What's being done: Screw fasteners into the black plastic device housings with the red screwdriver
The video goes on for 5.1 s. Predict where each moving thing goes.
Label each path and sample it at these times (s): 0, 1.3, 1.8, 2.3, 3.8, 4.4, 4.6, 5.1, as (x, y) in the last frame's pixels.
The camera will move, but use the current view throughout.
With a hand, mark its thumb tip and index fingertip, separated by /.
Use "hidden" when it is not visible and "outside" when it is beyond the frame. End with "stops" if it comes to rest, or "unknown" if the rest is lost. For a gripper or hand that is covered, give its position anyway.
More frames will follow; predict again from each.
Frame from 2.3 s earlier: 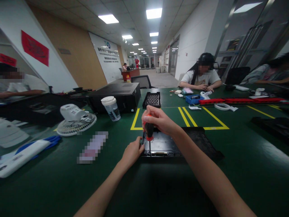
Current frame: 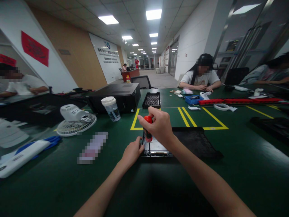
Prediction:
right hand: (140, 116)/(152, 121) (143, 115)/(140, 120) (143, 117)/(146, 124) (148, 116)/(145, 121) (146, 118)/(146, 121) (147, 117)/(149, 118) stops

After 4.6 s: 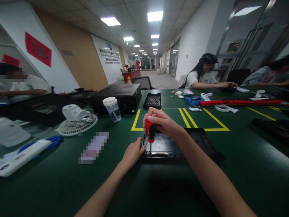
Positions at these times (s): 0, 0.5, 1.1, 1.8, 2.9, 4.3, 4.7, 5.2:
right hand: (149, 118)/(151, 119) (148, 120)/(151, 121) (147, 121)/(151, 121) (146, 121)/(151, 122) (143, 121)/(152, 122) (143, 115)/(155, 121) (146, 114)/(157, 121) (147, 113)/(157, 119)

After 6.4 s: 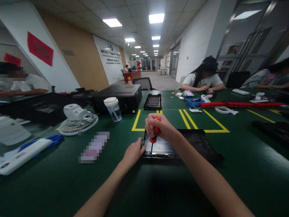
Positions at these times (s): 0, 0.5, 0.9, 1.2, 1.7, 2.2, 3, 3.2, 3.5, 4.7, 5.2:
right hand: (148, 120)/(152, 127) (153, 121)/(149, 125) (153, 122)/(148, 124) (151, 124)/(149, 124) (151, 122)/(150, 122) (151, 121)/(152, 121) (148, 123)/(151, 123) (148, 124)/(152, 123) (146, 123)/(153, 123) (145, 121)/(155, 123) (145, 120)/(155, 123)

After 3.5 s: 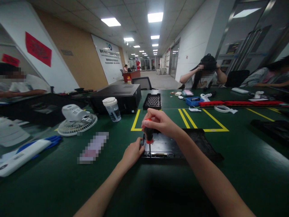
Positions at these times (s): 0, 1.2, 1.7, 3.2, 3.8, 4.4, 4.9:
right hand: (143, 124)/(150, 123) (142, 121)/(152, 123) (142, 120)/(153, 123) (140, 120)/(151, 124) (141, 119)/(149, 123) (140, 121)/(147, 124) (142, 117)/(139, 122)

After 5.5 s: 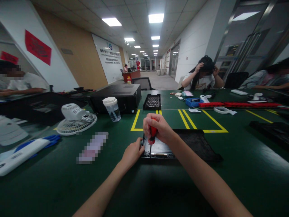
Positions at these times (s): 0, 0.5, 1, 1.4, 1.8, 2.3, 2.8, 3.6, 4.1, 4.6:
right hand: (147, 119)/(149, 127) (151, 120)/(144, 126) (152, 119)/(146, 125) (153, 117)/(147, 124) (153, 119)/(147, 124) (153, 120)/(147, 124) (153, 121)/(148, 123) (153, 122)/(150, 122) (151, 124)/(151, 124) (150, 126)/(151, 125)

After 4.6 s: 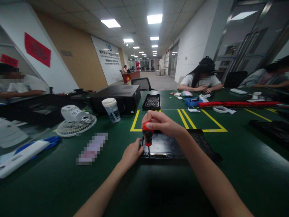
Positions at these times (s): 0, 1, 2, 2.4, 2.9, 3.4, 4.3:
right hand: (147, 126)/(148, 126) (145, 126)/(148, 126) (143, 122)/(151, 124) (143, 121)/(152, 123) (144, 119)/(153, 122) (143, 121)/(154, 121) (144, 124)/(140, 119)

